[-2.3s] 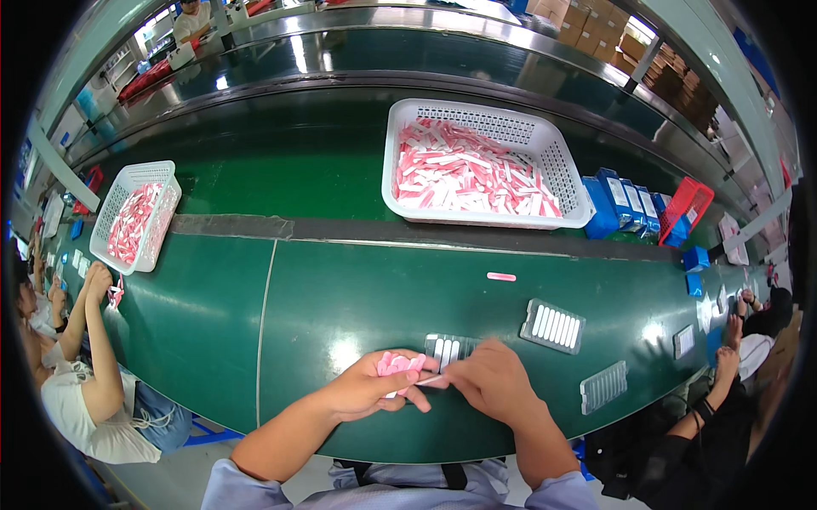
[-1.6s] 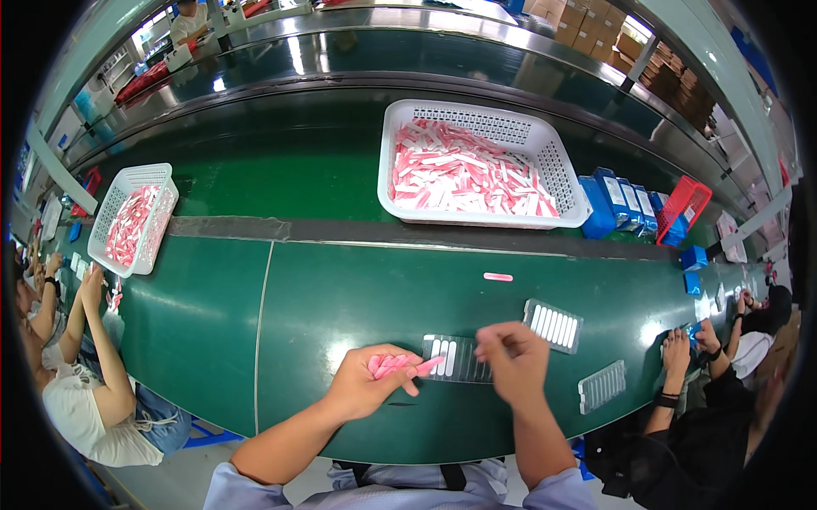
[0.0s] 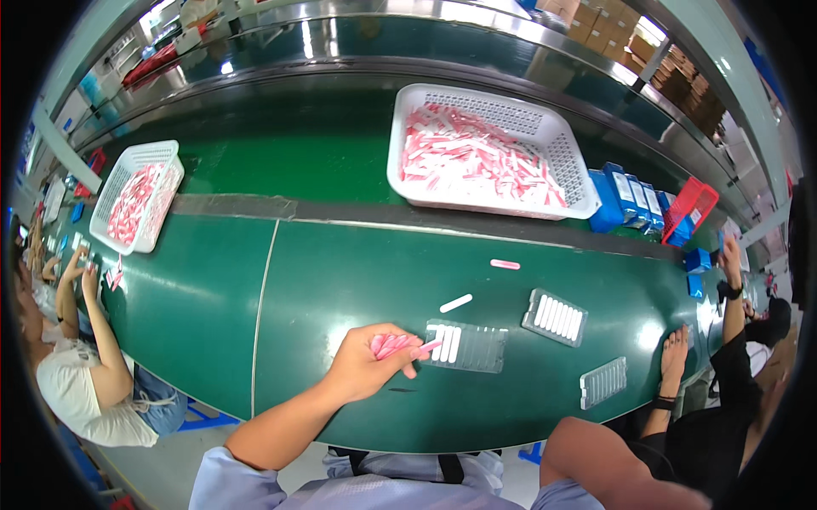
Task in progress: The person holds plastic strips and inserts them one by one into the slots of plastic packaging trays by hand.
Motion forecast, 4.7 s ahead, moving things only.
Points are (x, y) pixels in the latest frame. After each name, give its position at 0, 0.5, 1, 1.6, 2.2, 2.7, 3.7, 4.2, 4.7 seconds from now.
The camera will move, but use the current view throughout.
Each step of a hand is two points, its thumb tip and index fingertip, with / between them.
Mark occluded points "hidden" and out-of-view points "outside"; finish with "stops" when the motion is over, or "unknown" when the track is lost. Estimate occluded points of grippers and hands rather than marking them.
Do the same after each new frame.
bunch of pink and white plastic strips: (394, 346) (404, 362) (384, 339) (425, 388) (437, 377) (402, 352) (411, 356) (421, 366) (418, 374)
pink and white plastic strip: (456, 303) (456, 303) (456, 303) (470, 310) (486, 339) (466, 347) stops
pink and white plastic strip: (429, 346) (438, 360) (457, 357) (457, 354) (458, 346) stops
pink and white plastic strip: hidden hidden hidden hidden hidden hidden (489, 327) (476, 348) (474, 347)
left hand: (416, 351)/(420, 347) (427, 365)/(433, 361) (410, 344)/(418, 343) (436, 389)/(449, 370) (450, 383)/(453, 368) (419, 359)/(438, 351) (429, 371)/(442, 359) (434, 381)/(451, 367) (436, 392)/(456, 374)

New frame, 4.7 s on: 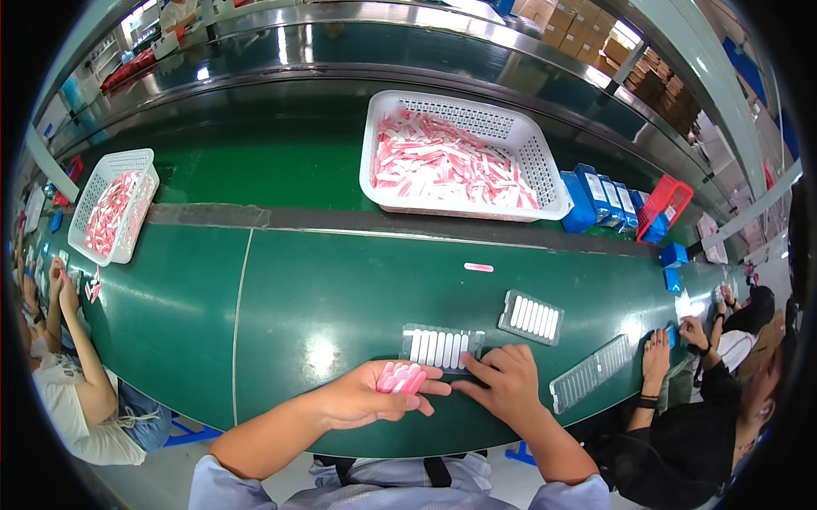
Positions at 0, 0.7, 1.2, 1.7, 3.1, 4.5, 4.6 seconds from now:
bunch of pink and white plastic strips: (401, 379) (406, 378) (401, 377) (382, 364) (375, 317) (457, 294) (489, 292)
clear slotted plastic tray: (442, 349) (442, 349) (442, 349) (442, 349) (454, 387) (489, 309) (515, 307)
clear slotted plastic tray: (573, 386) (573, 386) (573, 386) (573, 386) (573, 386) (556, 390) (540, 391)
clear slotted plastic tray: (611, 357) (611, 357) (611, 357) (611, 357) (611, 357) (604, 363) (596, 370)
left hand: (420, 396)/(438, 377) (421, 394)/(438, 380) (417, 399)/(431, 380) (402, 377)/(412, 369) (423, 356)/(420, 317) (471, 332)/(468, 287) (500, 330)/(495, 290)
right hand: (462, 384)/(467, 361) (497, 348)/(495, 339) (486, 342)/(495, 310) (498, 370)/(507, 328) (464, 428)/(412, 381) (563, 390)/(588, 355) (550, 392)/(575, 361)

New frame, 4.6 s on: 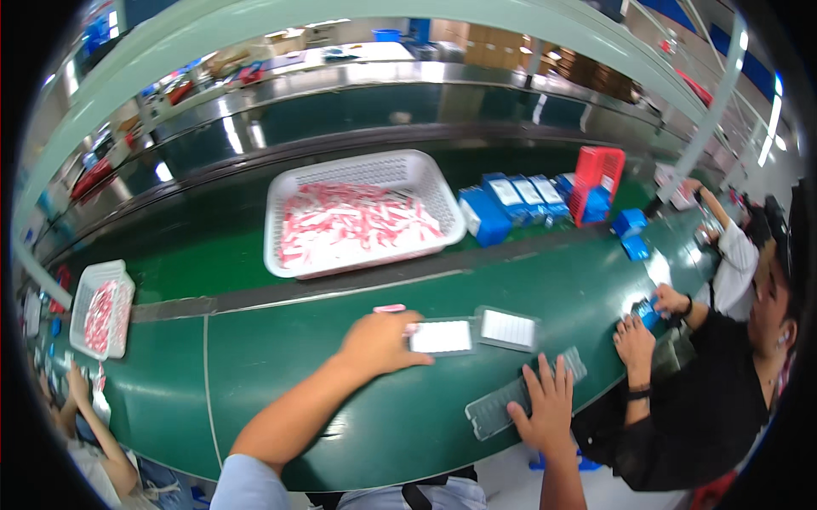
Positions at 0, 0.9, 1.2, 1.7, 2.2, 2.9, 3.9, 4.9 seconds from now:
bunch of pink and white plastic strips: (411, 329) (308, 374) (295, 368) (312, 395) (326, 389) (310, 386) (277, 422) (289, 440)
clear slotted plastic tray: (440, 337) (480, 321) stops
clear slotted plastic tray: (498, 409) (353, 410) (364, 400) (358, 396) (350, 392) stops
clear slotted plastic tray: (559, 374) (428, 381) (436, 379) (410, 389) stops
left hand: (431, 361)/(419, 326) (321, 358)/(333, 353) (300, 352)/(313, 346) (318, 375)/(330, 381) (338, 393)/(354, 387) (324, 387)/(341, 395) (289, 426)/(303, 422) (298, 442)/(309, 437)
right hand: (510, 408)/(531, 371) (361, 421)/(380, 359) (368, 427)/(359, 384) (317, 429)/(307, 369) (332, 419)/(321, 363) (351, 375)/(347, 374) (357, 377)/(361, 375) (349, 396)/(357, 394)

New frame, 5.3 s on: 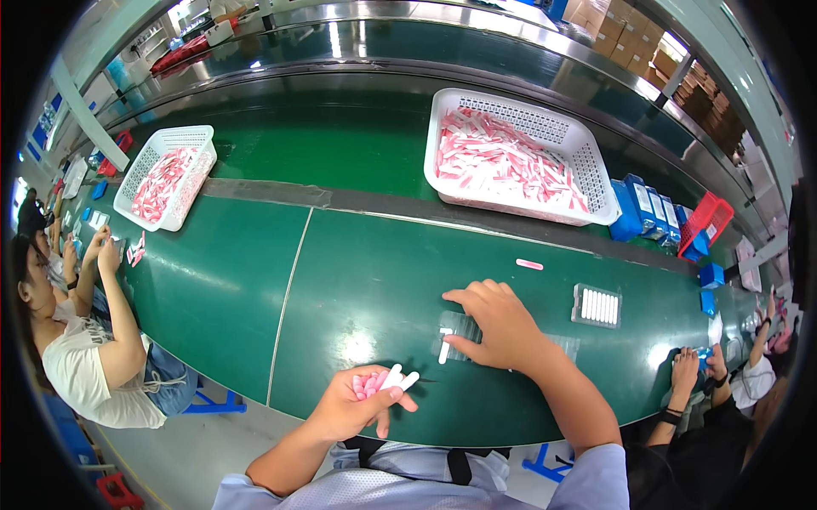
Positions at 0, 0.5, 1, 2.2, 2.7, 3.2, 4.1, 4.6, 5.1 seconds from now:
bunch of pink and white plastic strips: (380, 382) (395, 386) (396, 395) (403, 390) (402, 389) (399, 380) (394, 372) (401, 377) (409, 385)
pink and white plastic strip: hidden hidden hidden (433, 384) (432, 387) (441, 376) (461, 334) stops
left hand: (399, 390)/(407, 386) (424, 400)/(423, 400) (431, 420)/(411, 387) (425, 394)/(423, 394) (426, 393)/(442, 387) (423, 383)/(437, 374) (413, 375)/(424, 367) (428, 379)/(439, 376) (440, 388)/(449, 382)
right hand: (456, 331)/(450, 304) (430, 403)/(419, 389) (423, 401)/(418, 393) (446, 385)/(433, 368) (444, 380)/(434, 369) (457, 363)/(453, 367) (464, 339)/(462, 318) (443, 376)/(441, 365) (462, 374)/(456, 368)

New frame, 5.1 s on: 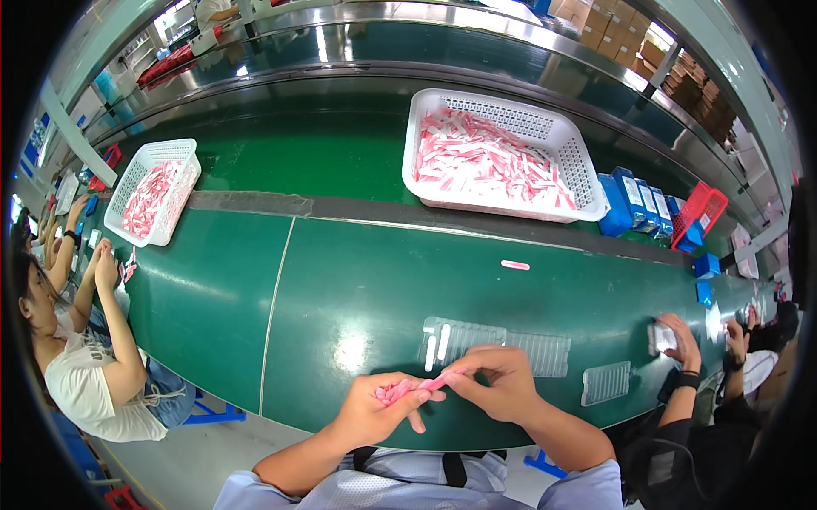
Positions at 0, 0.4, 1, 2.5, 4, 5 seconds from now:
bunch of pink and white plastic strips: (397, 391) (407, 397) (422, 364) (411, 356) (392, 376) (412, 391)
pink and white plastic strip: (438, 382) (446, 394) (456, 342) stops
left hand: (428, 394)/(437, 388) (433, 401)/(443, 392) (404, 369)/(432, 339) (437, 365)/(454, 356) (414, 388)/(428, 371) (427, 405)/(447, 385)
right hand: (449, 380)/(442, 374) (456, 391)/(451, 386) (471, 372)/(459, 352) (477, 394)/(487, 351) (490, 365)/(493, 358) (494, 347)/(492, 346)

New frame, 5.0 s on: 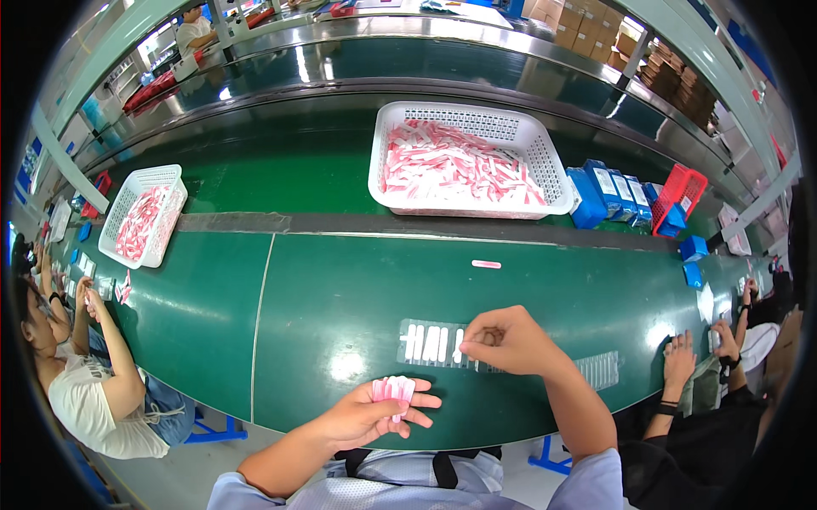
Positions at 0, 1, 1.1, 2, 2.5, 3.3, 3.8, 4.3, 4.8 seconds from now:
bunch of pink and white plastic strips: (393, 393) (390, 391) (383, 387) (386, 374) (401, 384) (410, 388) (409, 390) (438, 399) (429, 394)
pink and white plastic strip: hidden hidden hidden (472, 342) (490, 351) stops
left hand: (408, 405)/(428, 386) (404, 402)/(420, 387) (398, 402)/(413, 386) (400, 390)/(417, 370) (412, 400)/(432, 380) (422, 404)/(441, 385) (421, 406)/(441, 387) (450, 407)/(470, 394) (441, 404)/(460, 394)
right hand: (468, 345)/(468, 345) (469, 373)/(475, 358) (469, 379)/(476, 361) (490, 337)/(488, 338) (498, 345)/(494, 320) (522, 335)/(519, 338) (501, 372)/(505, 360) (469, 397)/(474, 381) (516, 349)/(514, 339)

